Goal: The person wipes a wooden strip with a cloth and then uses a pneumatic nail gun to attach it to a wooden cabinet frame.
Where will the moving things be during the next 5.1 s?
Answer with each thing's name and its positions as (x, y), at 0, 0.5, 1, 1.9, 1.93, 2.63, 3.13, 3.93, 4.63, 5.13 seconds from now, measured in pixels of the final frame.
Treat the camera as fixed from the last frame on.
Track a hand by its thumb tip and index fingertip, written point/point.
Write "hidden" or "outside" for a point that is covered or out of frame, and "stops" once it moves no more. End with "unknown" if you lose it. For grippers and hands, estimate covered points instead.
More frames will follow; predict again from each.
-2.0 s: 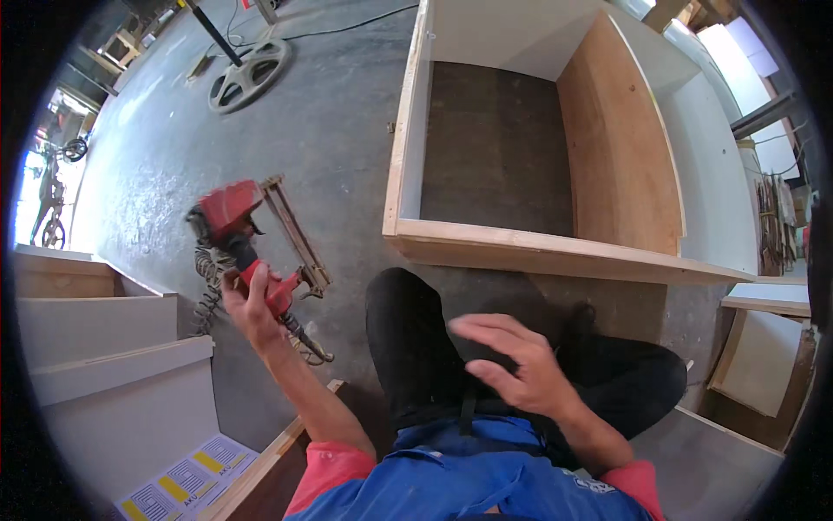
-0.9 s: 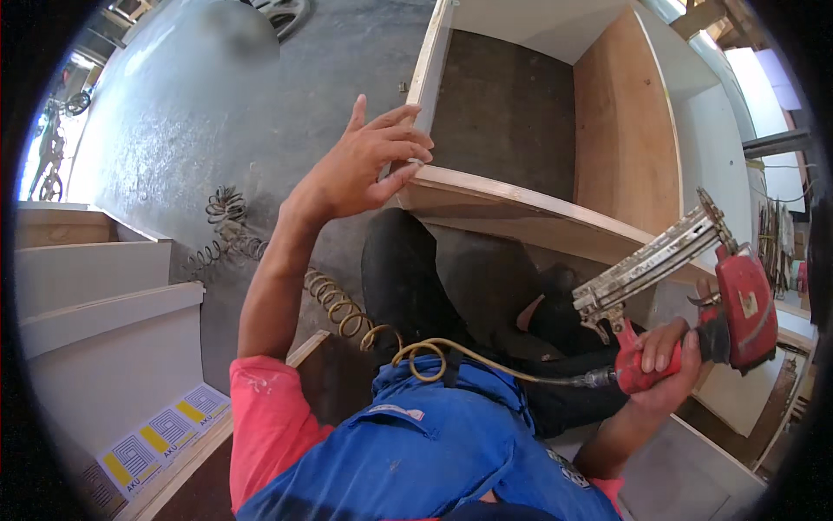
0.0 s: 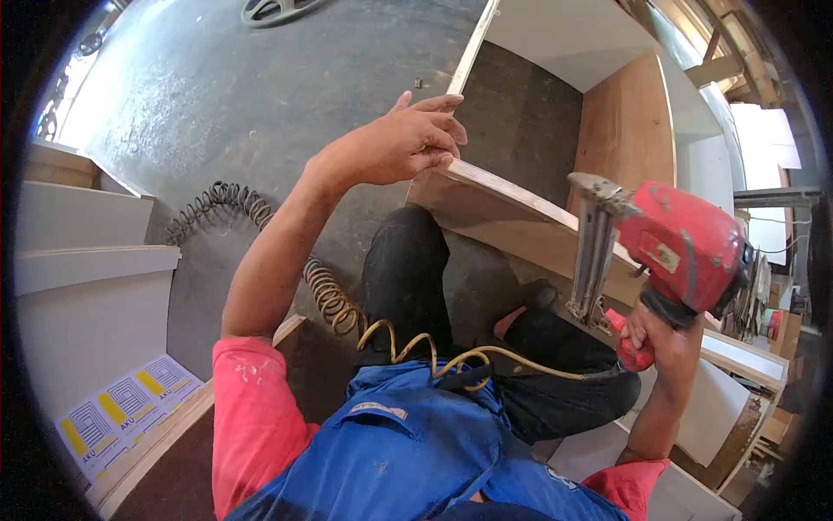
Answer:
red pneumatic nail gun: (655, 258) (594, 204) (572, 187) (543, 159) (543, 159) (550, 168) (629, 268) (604, 306) (628, 315) (622, 307)
left hand: (444, 159)/(448, 161) (445, 158)/(442, 161) (446, 161)/(445, 163) (447, 163)/(445, 163) (447, 163)/(445, 164) (447, 164)/(445, 165) (450, 188)/(460, 156) (493, 197)/(530, 177) (510, 215)/(520, 200) (518, 219)/(528, 205)
right hand: (641, 300)/(645, 291) (593, 258)/(597, 226) (575, 239)/(578, 203) (570, 212)/(556, 190) (571, 212)/(558, 190) (574, 219)/(564, 190) (609, 323)/(620, 290) (579, 348)/(594, 323) (610, 337)/(615, 316) (604, 334)/(611, 325)

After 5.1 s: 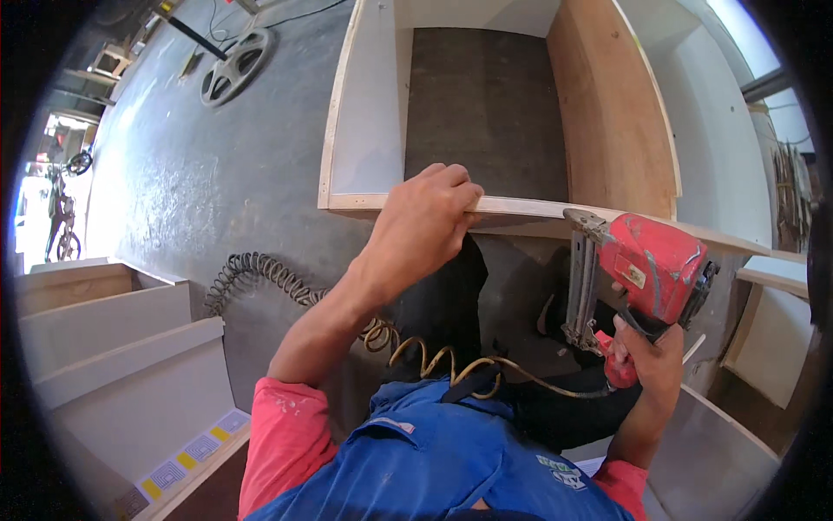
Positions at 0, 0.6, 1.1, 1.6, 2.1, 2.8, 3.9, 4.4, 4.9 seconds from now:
red pneumatic nail gun: (634, 280) (632, 274) (638, 267) (604, 212) (596, 209) (599, 213) (691, 334) (684, 352) (687, 350)
left hand: (470, 217)/(476, 199) (483, 217)/(485, 197) (484, 216)/(482, 199) (492, 212)/(491, 200) (497, 216)/(490, 205) (499, 216)/(494, 207) (574, 212)/(573, 193) (571, 206)/(575, 195) (580, 218)/(588, 205)
right hand: (615, 321)/(624, 307) (612, 319)/(623, 294) (623, 315)/(629, 299) (612, 275)/(612, 214) (615, 265)/(608, 209) (618, 264)/(611, 215) (678, 352)/(682, 330) (674, 369)/(680, 349) (671, 369)/(678, 347)

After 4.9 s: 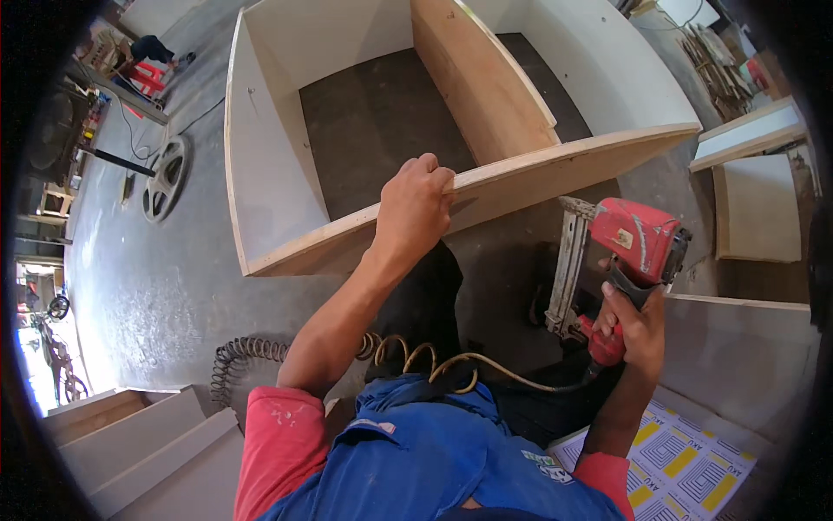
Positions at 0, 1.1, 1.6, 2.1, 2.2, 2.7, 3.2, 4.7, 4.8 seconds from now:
red pneumatic nail gun: (618, 260) (552, 160) (552, 154) (552, 155) (552, 155) (552, 149) (547, 153) (648, 237) (644, 229)
left hand: (449, 195)/(449, 180) (462, 197)/(464, 184) (465, 195)/(465, 184) (466, 197)/(466, 183) (464, 195)/(464, 182) (462, 191)/(462, 184) (463, 191)/(461, 184) (531, 151)/(522, 145) (534, 150)/(526, 144)
right hand: (608, 286)/(609, 262) (565, 199)/(567, 176) (571, 193)/(568, 167) (572, 194)/(568, 162) (573, 193)/(575, 167) (570, 189)/(569, 170) (569, 191)/(568, 172) (633, 259)/(631, 243) (633, 255)/(631, 238)

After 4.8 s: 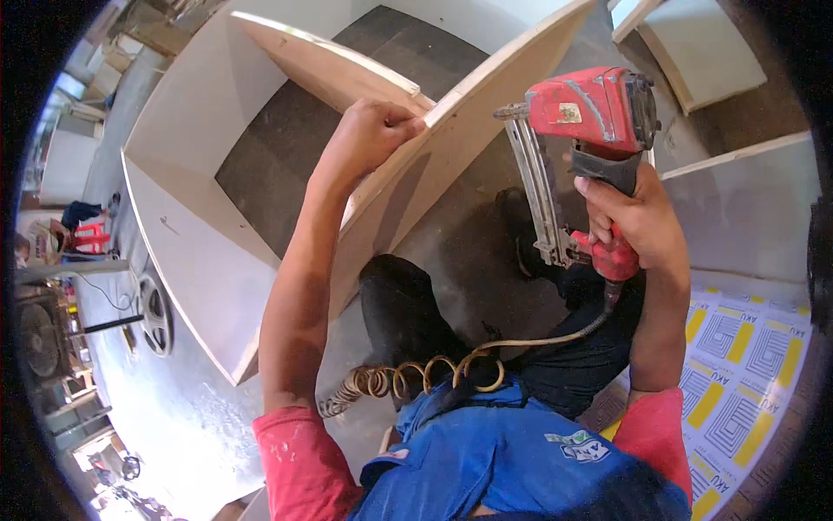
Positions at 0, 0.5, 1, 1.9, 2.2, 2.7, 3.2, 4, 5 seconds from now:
red pneumatic nail gun: (583, 146) (519, 75) (511, 69) (512, 63) (512, 66) (655, 199) (638, 160) (612, 171) (683, 143)
left hand: (419, 124)/(412, 121) (430, 124)/(430, 118) (419, 131)/(428, 120) (413, 132)/(430, 120) (420, 131)/(427, 121) (425, 118)/(431, 107) (471, 104)/(458, 93) (451, 206)/(446, 196) (450, 189)/(441, 182)
right hand: (582, 184)/(573, 163) (541, 104)/(557, 107) (537, 97)/(544, 94) (544, 87)/(558, 89) (540, 89)/(560, 94) (652, 228)/(641, 203) (643, 164)/(628, 148) (617, 184)/(599, 166) (683, 167)/(676, 141)

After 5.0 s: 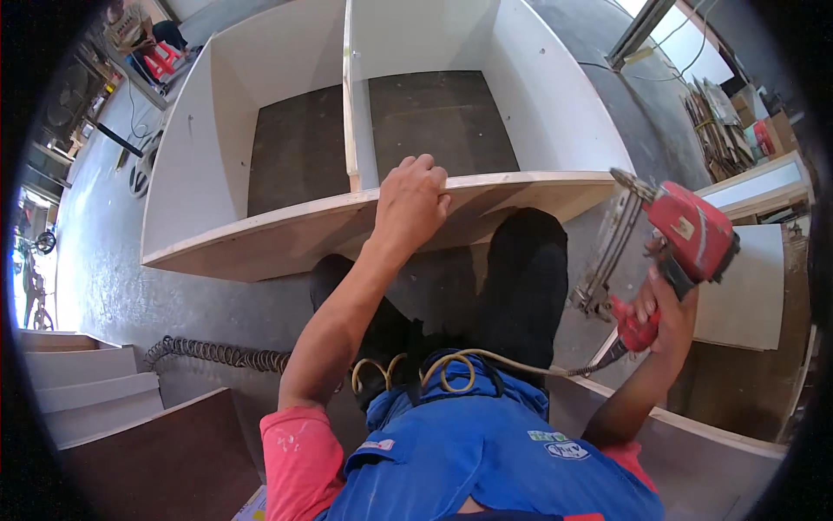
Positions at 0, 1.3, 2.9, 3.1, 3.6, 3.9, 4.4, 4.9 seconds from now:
red pneumatic nail gun: (661, 250) (547, 157) (652, 213) (654, 252) (652, 249) (648, 200) (626, 177) (617, 171)
left hand: (445, 193)/(441, 183) (470, 195)/(470, 184) (503, 191)/(500, 177) (546, 186)/(543, 174) (543, 187)/(541, 176) (545, 188)/(545, 176) (553, 187)/(549, 179) (552, 187)/(549, 179)
right hand: (652, 269)/(656, 248) (566, 193)/(567, 190) (645, 225)/(644, 217) (646, 264)/(643, 257) (646, 259)/(642, 253) (646, 222)/(642, 212) (634, 205)/(637, 202) (627, 198)/(632, 198)

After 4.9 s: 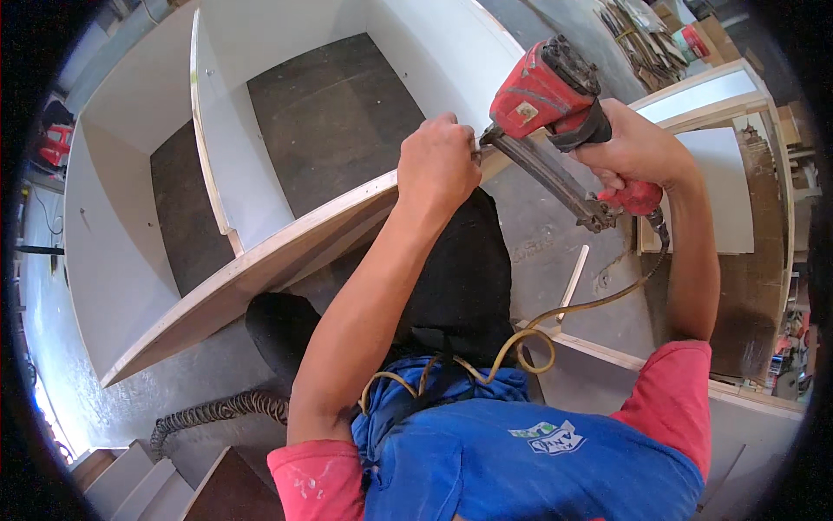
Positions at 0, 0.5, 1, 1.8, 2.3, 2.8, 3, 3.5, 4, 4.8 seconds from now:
red pneumatic nail gun: (553, 124) (550, 116) (555, 114) (555, 118) (577, 118) (594, 230) (596, 219) (611, 227) (588, 233) (579, 234)
white wooden cabinet frame with divider: (228, 143) (228, 143) (228, 143) (228, 143) (228, 143) (255, 154) (256, 148) (232, 163) (236, 152) (236, 152)
left hand: (472, 154)/(466, 144) (466, 155)/(464, 152) (469, 157)/(460, 148) (467, 156)/(461, 151) (447, 161)/(448, 134) (137, 313)/(145, 344) (139, 306)/(143, 333) (109, 299)/(113, 298) (303, 208)/(302, 172) (358, 216)/(365, 188)
right hand: (574, 157)/(579, 155) (587, 153)/(574, 131) (586, 152)/(584, 146) (581, 154)/(578, 149) (588, 148)/(590, 129) (600, 239)/(603, 216) (601, 235)/(607, 212) (603, 251)/(608, 230) (585, 249)/(581, 231) (585, 241)/(571, 231)

